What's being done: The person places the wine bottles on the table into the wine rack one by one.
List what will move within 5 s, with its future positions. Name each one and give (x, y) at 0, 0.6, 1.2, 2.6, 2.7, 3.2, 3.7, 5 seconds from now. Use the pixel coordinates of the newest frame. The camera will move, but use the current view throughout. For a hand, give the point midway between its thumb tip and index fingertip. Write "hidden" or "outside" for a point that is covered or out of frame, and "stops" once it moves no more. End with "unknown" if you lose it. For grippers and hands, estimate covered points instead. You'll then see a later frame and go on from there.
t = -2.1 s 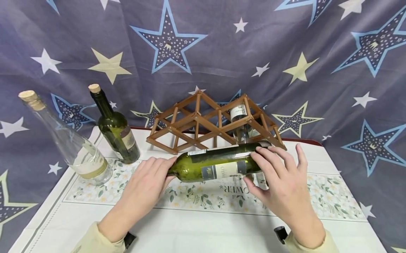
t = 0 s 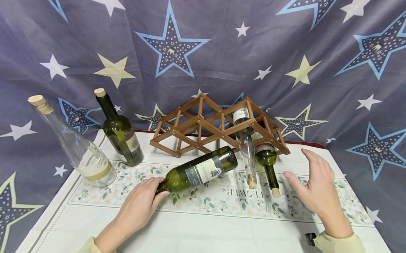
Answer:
green wine bottle with gray and cream label: (195, 172) (194, 174) (195, 174) (199, 173) (200, 173) (202, 175) (206, 176) (213, 177)
left hand: (164, 184) (166, 187) (169, 187) (176, 190) (178, 191) (183, 197) (191, 204) (203, 201)

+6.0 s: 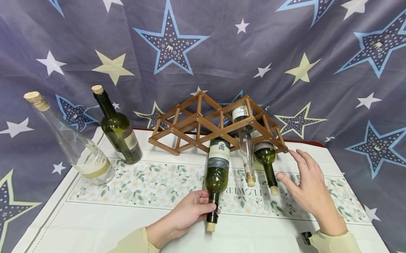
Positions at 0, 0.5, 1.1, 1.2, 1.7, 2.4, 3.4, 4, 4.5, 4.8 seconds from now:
green wine bottle with gray and cream label: (217, 173) (218, 169) (219, 163) (219, 162) (219, 158) (219, 153) (220, 149) stops
left hand: (210, 200) (213, 196) (215, 189) (215, 188) (216, 182) (217, 176) (217, 169) (218, 167) stops

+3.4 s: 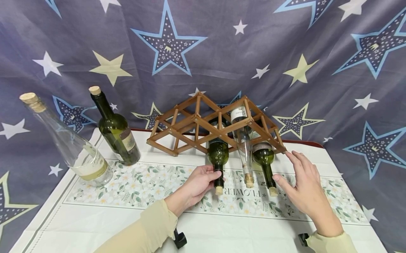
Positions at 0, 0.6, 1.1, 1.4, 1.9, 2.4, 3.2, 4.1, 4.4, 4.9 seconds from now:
left hand: (216, 170) (216, 168) (216, 166) (216, 165) (216, 166) (210, 165) (202, 164) (184, 162) (173, 158) (153, 153)

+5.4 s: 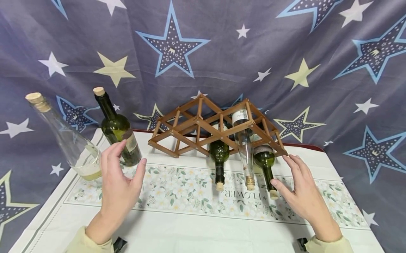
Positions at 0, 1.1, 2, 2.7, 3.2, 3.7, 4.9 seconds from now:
tall clear bottle with white and gold label: (76, 147) (76, 147) (76, 147) (76, 147) (76, 147) (77, 146) (101, 136)
left hand: (131, 150) (70, 143) (72, 142) (76, 143) (77, 143) (78, 142) (104, 135)

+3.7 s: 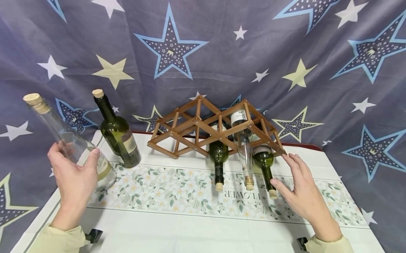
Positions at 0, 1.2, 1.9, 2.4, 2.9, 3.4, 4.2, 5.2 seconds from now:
tall clear bottle with white and gold label: (76, 148) (100, 137) (123, 134) (136, 134) (151, 136) (162, 137) (177, 145) (186, 147)
left hand: (77, 144) (103, 137) (126, 134) (139, 132) (151, 133) (163, 135) (176, 143) (185, 146)
right hand: (272, 167) (267, 163) (254, 162) (245, 161) (234, 161) (221, 163) (209, 165) (215, 164)

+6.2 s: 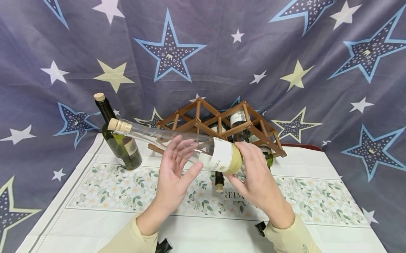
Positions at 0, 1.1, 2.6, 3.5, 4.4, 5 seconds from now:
tall clear bottle with white and gold label: (195, 148) (203, 149) (200, 163) (197, 169) (195, 170) (189, 176)
left hand: (186, 149) (177, 164) (179, 161) (184, 167) (184, 171) (178, 176)
right hand: (225, 158) (232, 157) (233, 163) (232, 162) (232, 161) (226, 164)

